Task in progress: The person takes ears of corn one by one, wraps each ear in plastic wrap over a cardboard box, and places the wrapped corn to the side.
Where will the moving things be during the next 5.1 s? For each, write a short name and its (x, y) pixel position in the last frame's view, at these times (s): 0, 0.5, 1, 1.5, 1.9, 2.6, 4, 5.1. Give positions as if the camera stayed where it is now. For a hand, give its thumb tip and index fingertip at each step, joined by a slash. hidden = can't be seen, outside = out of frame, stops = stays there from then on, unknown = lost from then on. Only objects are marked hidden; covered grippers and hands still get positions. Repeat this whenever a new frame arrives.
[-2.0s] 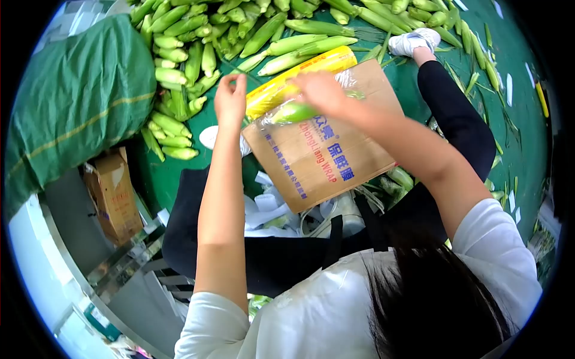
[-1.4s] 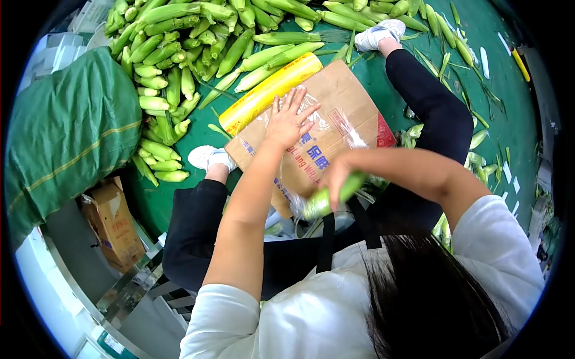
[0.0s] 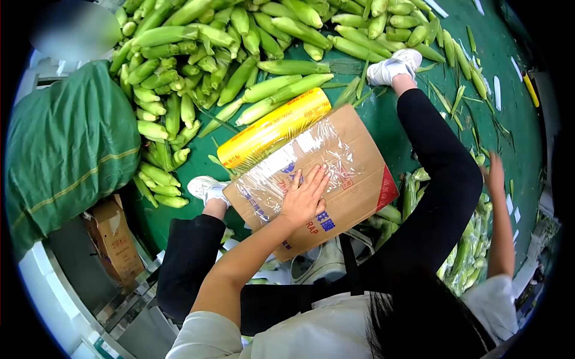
green ear of corn: (301, 86) (296, 88) (302, 169) (283, 185) (274, 187) (300, 196) (340, 279) hidden
left hand: (321, 202)/(327, 176) (325, 205)/(332, 179) (293, 194)/(281, 171) (280, 192)/(278, 176) (278, 223)/(267, 210) (265, 228)/(260, 225) (330, 202)/(333, 183) (315, 205)/(314, 179)
right hand: (483, 164)/(490, 150) (317, 79)/(301, 72) (334, 158)/(337, 134) (310, 177)/(316, 174) (300, 196)/(281, 178) (328, 199)/(305, 186) (339, 302)/(326, 280) (492, 167)/(500, 155)

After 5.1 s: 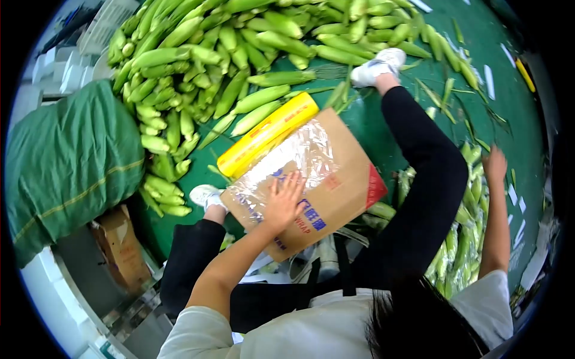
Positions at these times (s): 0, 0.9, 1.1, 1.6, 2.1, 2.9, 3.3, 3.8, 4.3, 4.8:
green ear of corn: (282, 78) (268, 152) (271, 163) (277, 175) (264, 186) (278, 177) (280, 178) (325, 282) (390, 259) (440, 206)
left hand: (304, 205)/(301, 180) (310, 219)/(322, 210) (263, 191)/(246, 168) (273, 190)/(267, 165) (262, 217)/(258, 210) (243, 166)/(230, 144) (272, 138)/(271, 124) (320, 193)/(323, 173) (347, 260)/(351, 243) (368, 229)/(371, 203)
right hand: (485, 156)/(493, 143) (288, 153)/(274, 138) (301, 136)/(303, 132) (323, 152)/(317, 151) (290, 186)/(262, 176) (262, 158)/(263, 136) (282, 199)/(269, 173) (327, 303)/(318, 286) (401, 254)/(372, 251) (448, 251)/(464, 226)

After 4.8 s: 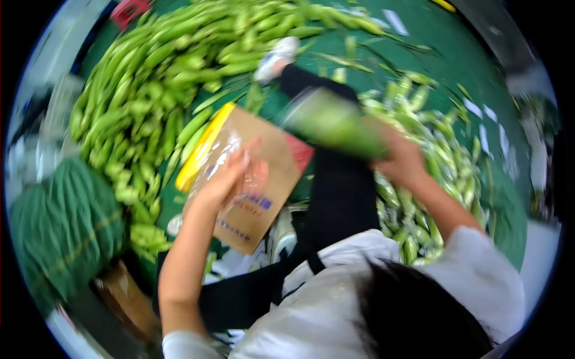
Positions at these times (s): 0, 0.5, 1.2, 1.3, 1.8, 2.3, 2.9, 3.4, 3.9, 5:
green ear of corn: (193, 127) (193, 127) (190, 126) (177, 124) (219, 158) (212, 183) (235, 194) (207, 160) (261, 202) (393, 68)
left hand: (251, 160)/(260, 147) (272, 189)/(262, 171) (192, 136)/(181, 130) (184, 136)/(170, 132) (215, 173)/(209, 151) (233, 217)/(223, 207) (216, 203)/(213, 204) (166, 171)/(164, 168) (235, 161)/(232, 146) (229, 136)/(213, 118)
right hand: (375, 160)/(371, 127) (270, 96)/(275, 100) (259, 133)/(262, 137) (259, 135)/(262, 135) (265, 133)/(268, 140) (222, 190)/(200, 184) (238, 189)/(224, 187) (210, 178)/(197, 167) (259, 219)/(262, 218) (393, 99)/(404, 87)

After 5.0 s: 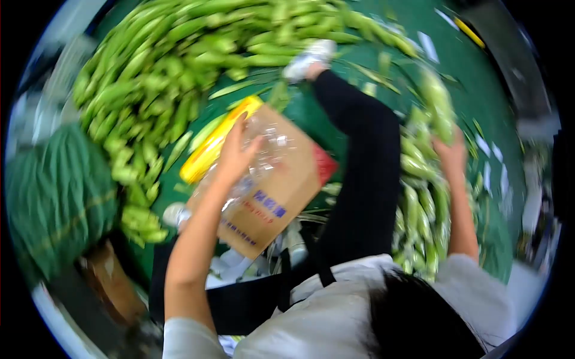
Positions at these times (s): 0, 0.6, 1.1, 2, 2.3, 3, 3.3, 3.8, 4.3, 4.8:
pale green ear of corn: (207, 131) (207, 131) (187, 133) (243, 168) (243, 169) (246, 168) (245, 166) (240, 165) (235, 170) (231, 187)
left hand: (262, 139)/(244, 114) (269, 190)/(261, 164) (267, 191)/(259, 167) (242, 188)/(227, 169) (244, 188)/(228, 169) (242, 188)/(227, 171) (246, 188)/(231, 170) (247, 180)/(228, 173) (247, 174)/(232, 165) (227, 220)/(212, 206)
right hand: (432, 137)/(442, 126) (202, 121)/(201, 113) (199, 137)/(185, 123) (270, 142)/(274, 139) (273, 130)/(275, 133) (267, 143)/(264, 144) (318, 144)/(323, 141) (285, 150)/(303, 135) (288, 133)/(286, 138) (242, 192)/(217, 184)

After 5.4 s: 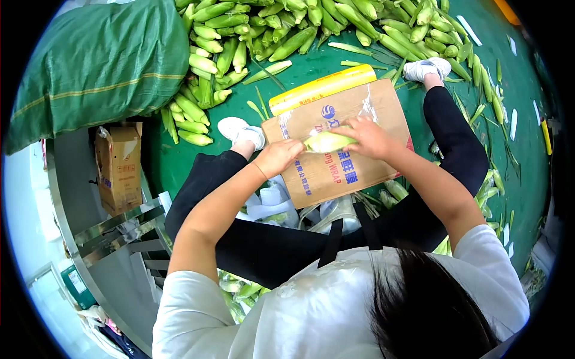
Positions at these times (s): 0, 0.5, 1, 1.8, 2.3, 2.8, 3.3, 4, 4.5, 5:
pale green ear of corn: (336, 141) (326, 109) (337, 141) (396, 241) (488, 236) hidden hidden hidden hidden hidden
green ear of corn: hidden hidden hidden hidden hidden (353, 14) (347, 91) (335, 117) (330, 114) (330, 141)
left hand: (299, 155)/(300, 150) (305, 75)/(294, 62) (353, 110)/(357, 100) (363, 212)/(392, 201) (364, 122)/(366, 95) (353, 155)/(368, 135) (331, 105)/(333, 75) (333, 130)/(337, 105) (307, 145)/(304, 139) (325, 134)/(325, 128)
right hand: (346, 150)/(332, 131) (318, 101)/(322, 85) (337, 153)/(322, 135) (403, 244)/(380, 241) (478, 235)/(488, 234) (355, 10)/(369, 2) (362, 100)/(360, 82) (346, 114)/(351, 114) (343, 127)/(331, 105) (336, 130)/(335, 114)

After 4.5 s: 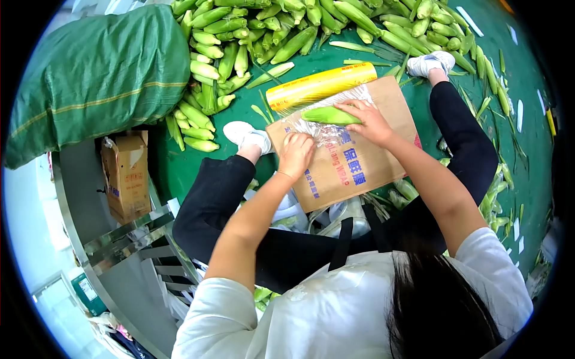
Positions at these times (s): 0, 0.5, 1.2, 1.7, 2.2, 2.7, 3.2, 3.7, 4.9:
green ear of corn: (334, 116) (336, 143) (335, 136) (385, 220) (457, 224) (503, 229) hidden hidden hidden
green ear of corn: (400, 44) (400, 44) (400, 44) (400, 44) (400, 44) (400, 44) (400, 44) (433, 33) (345, 126)
left hand: (313, 148)/(309, 142) (331, 136)/(330, 130) (352, 102)/(354, 89) (365, 137)/(372, 122) (414, 200)/(431, 178) (418, 120)/(423, 92) (416, 191)/(434, 176) (344, 164)/(346, 148) (327, 138)/(332, 120)
right hand: (349, 128)/(335, 106) (342, 132)/(340, 115) (347, 148)/(330, 132) (391, 235)/(377, 217) (465, 223)/(439, 213) (488, 237)/(497, 232) (419, 52)/(417, 44) (422, 40)/(434, 34) (404, 109)/(399, 113)

